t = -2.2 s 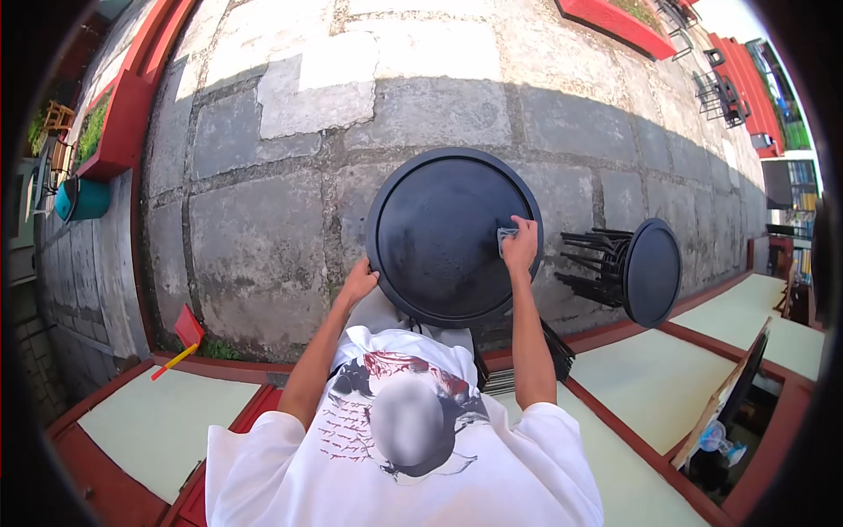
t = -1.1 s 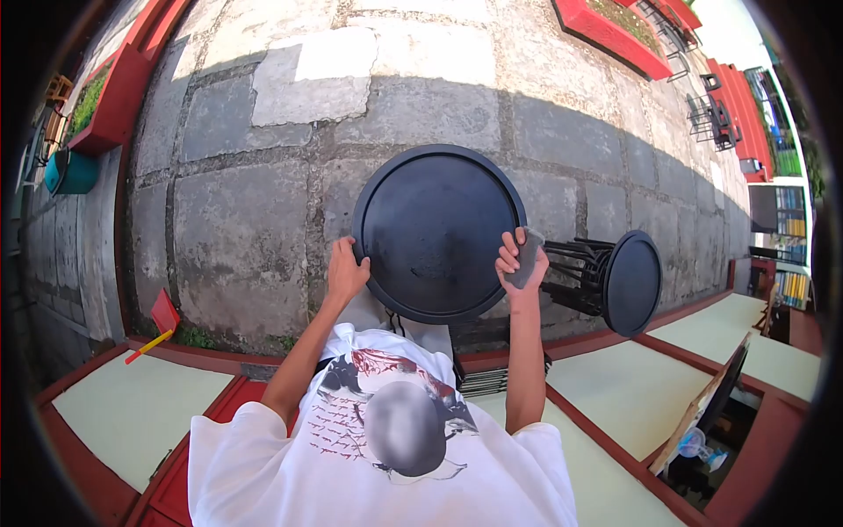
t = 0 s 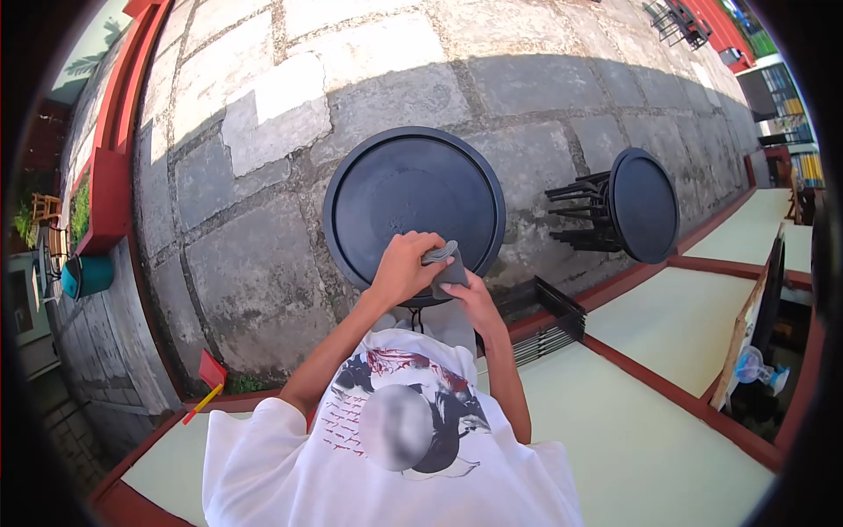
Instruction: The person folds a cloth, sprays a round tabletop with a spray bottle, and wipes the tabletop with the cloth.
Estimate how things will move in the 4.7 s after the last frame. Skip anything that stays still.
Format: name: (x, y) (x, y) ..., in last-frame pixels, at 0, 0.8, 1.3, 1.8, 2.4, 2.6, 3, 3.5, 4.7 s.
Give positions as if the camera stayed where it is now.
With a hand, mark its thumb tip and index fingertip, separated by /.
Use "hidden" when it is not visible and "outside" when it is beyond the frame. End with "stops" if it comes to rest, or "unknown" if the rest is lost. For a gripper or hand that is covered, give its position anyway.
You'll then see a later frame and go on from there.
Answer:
gray cloth: (447, 267) (462, 188) hidden hidden (378, 247) (403, 256) (418, 262) (413, 260) (403, 227)
left hand: (447, 262)/(441, 251) (350, 278)/(330, 265) (366, 285)/(336, 267) (369, 281)/(333, 268) (371, 277)/(333, 267) (372, 278)/(332, 269) stops
right hand: (444, 287)/(438, 268) (441, 198)/(461, 180) unknown

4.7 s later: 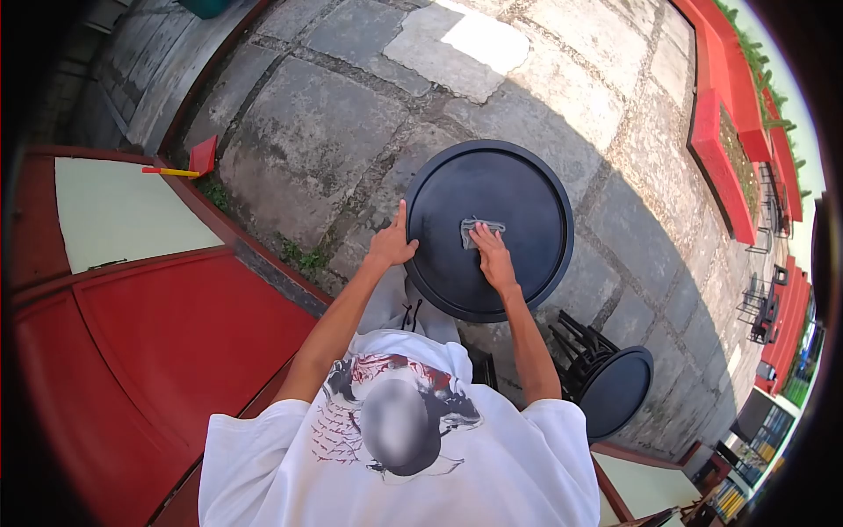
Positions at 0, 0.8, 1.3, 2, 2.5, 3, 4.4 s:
gray cloth: (479, 233) (490, 278) (510, 234) (534, 246) (531, 271) (477, 286) (477, 281)
left hand: (415, 245)/(397, 200) (425, 238)/(398, 200) (424, 239)/(396, 200) (420, 246)/(392, 205) (419, 267)/(420, 277) (418, 267)/(417, 277) (470, 269)/(477, 265)
right hand: (482, 249)/(471, 230) (503, 286)/(498, 274) (513, 247)/(505, 233) (544, 259)/(539, 248) (524, 281)/(528, 277) (473, 291)/(478, 293) (476, 297)/(483, 276)

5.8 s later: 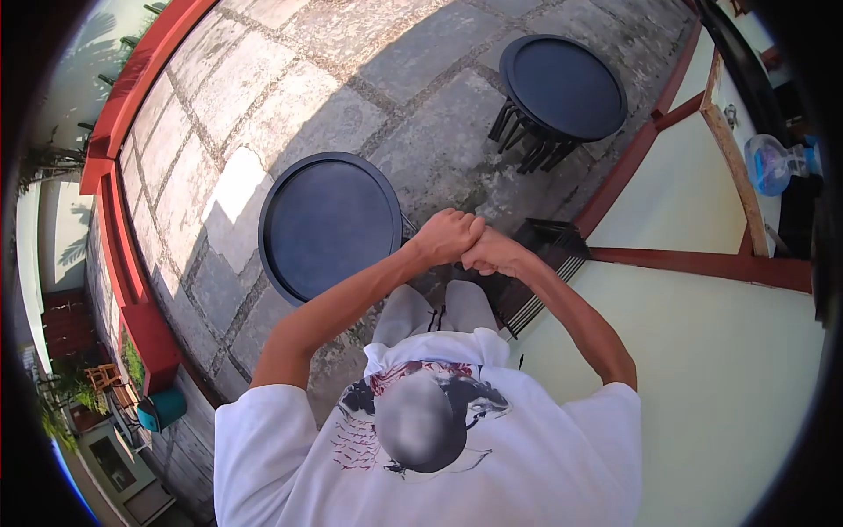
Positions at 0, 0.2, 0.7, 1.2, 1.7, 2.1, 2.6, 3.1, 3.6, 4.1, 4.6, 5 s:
gray cloth: hidden hidden hidden (519, 192) (506, 203) (495, 211) (413, 241) (352, 257) (354, 213) (347, 197) (312, 186) (278, 199)
left hand: (471, 244)/(470, 230) (478, 226)/(475, 216) (504, 215)/(498, 209) (520, 216)/(506, 203) (542, 207)/(528, 198) (502, 220)/(494, 216) (412, 250)/(409, 239) (340, 258)/(346, 256) (286, 263)/(290, 263) (263, 235)/(251, 236) (254, 246)/(262, 248) (256, 244)/(266, 246)
right hand: (465, 264)/(472, 252) (478, 244)/(483, 238) (511, 216)/(517, 209) (517, 185)/(524, 186) (523, 180)/(533, 176) (498, 220)/(495, 200) (404, 234)/(410, 232) (359, 253)/(356, 247) (351, 214)/(357, 197) (345, 206)/(350, 188) (305, 185)/(310, 185) (273, 196)/(278, 190)

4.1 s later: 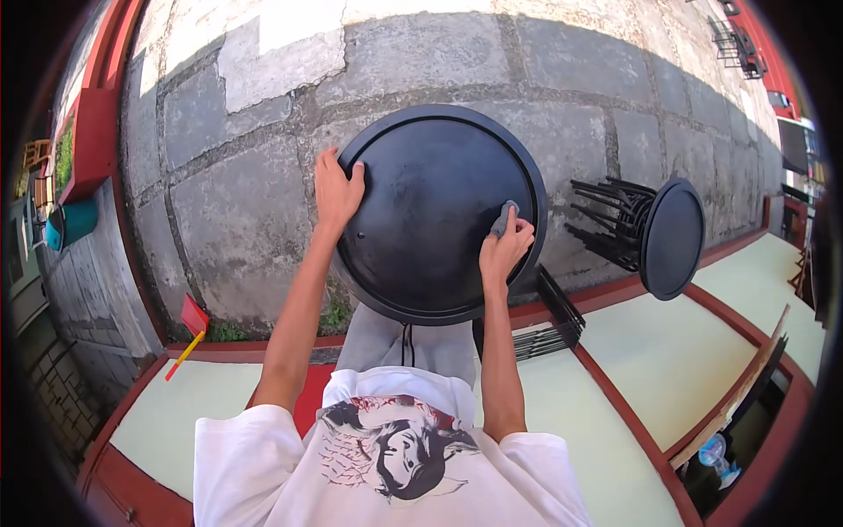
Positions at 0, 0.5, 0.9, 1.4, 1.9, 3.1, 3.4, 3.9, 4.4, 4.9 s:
gray cloth: (504, 219) (480, 169) (418, 137) (370, 176) (359, 179) (350, 239) (357, 262) (380, 285) (360, 265) (387, 297)
left hand: (356, 164)/(333, 148) (330, 166)/(336, 173) (332, 165)/(342, 173) (333, 165)/(341, 172) (333, 166)/(343, 175) (334, 168)/(344, 173) (331, 166)/(330, 166) (328, 167)/(326, 168) stops
right hand: (496, 227)/(514, 212) (474, 161)/(473, 160) (413, 126)/(423, 123) (364, 167)/(367, 161) (357, 171)/(362, 167) (348, 234)/(348, 227) (354, 258)/(355, 250) (379, 284)/(372, 277) (359, 263)/(356, 254) (394, 296)/(380, 290)

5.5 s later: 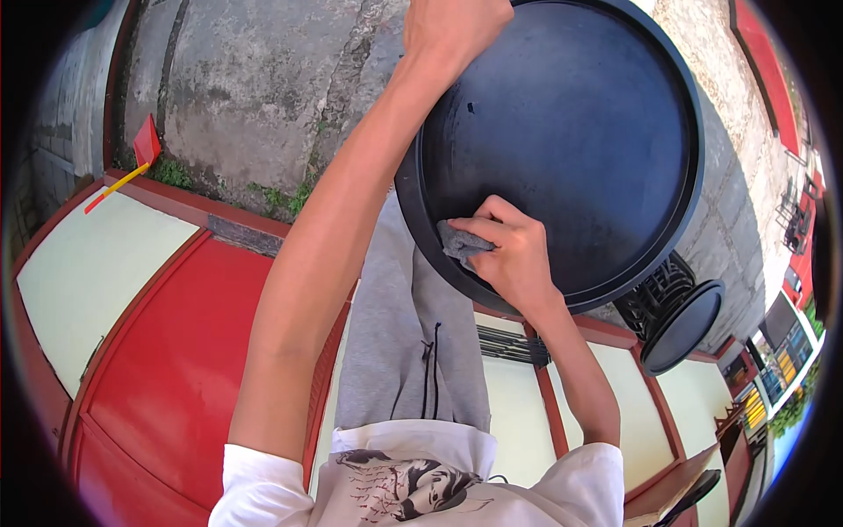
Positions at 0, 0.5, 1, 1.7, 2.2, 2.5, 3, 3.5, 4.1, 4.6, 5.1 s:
gray cloth: (462, 241) (501, 292) (514, 294) (578, 305) (563, 311) (602, 299) (643, 276) (624, 294) (683, 228) (677, 243) (688, 90)
left hand: outside outside outside outside outside outside/(488, 3) outside/(497, 5) outside/(510, 7) outside outside/(516, 4) outside/(512, 8)
right hand: (477, 247)/(456, 221) (524, 292)/(501, 281) (536, 293)/(513, 283) (593, 304)/(576, 295) (565, 301)/(574, 303) (599, 296)/(626, 296) (639, 272)/(664, 266) (628, 288)/(637, 289) (689, 221)/(695, 213) (680, 237)/(688, 230) (692, 93)/(690, 71)

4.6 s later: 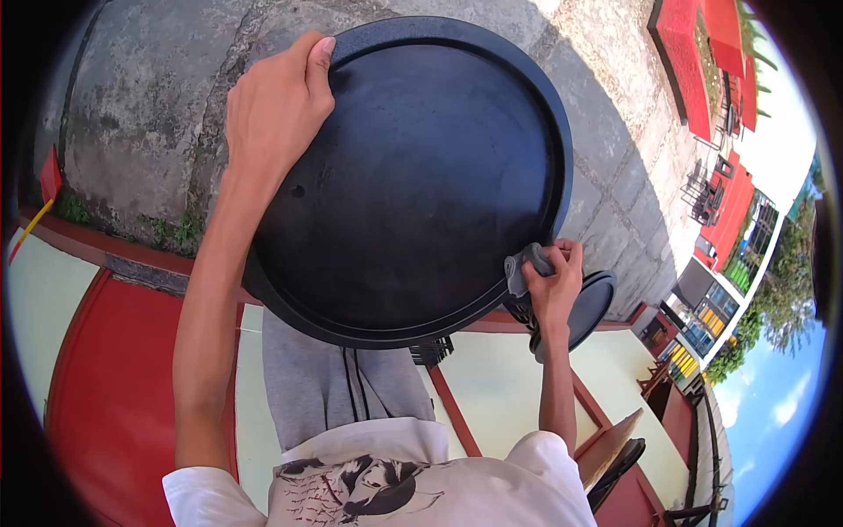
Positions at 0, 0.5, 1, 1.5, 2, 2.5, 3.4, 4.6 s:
gray cloth: (527, 267) (538, 115) (555, 201) (478, 55) (523, 82) (569, 128) (426, 65) (308, 179)
left hand: (328, 41)/(316, 58) (327, 43)/(313, 62) (326, 42)/(309, 68) (324, 47)/(311, 69) (324, 47)/(310, 72) (325, 38)/(305, 74) (320, 42)/(311, 71) (331, 56)/(315, 45)
right hand: (530, 262)/(540, 254) (544, 118)/(543, 94) (560, 205)/(567, 183) (497, 58)/(480, 37) (538, 90)/(531, 63) (581, 123)/(581, 128) (387, 91)/(412, 40) (292, 230)/(286, 178)

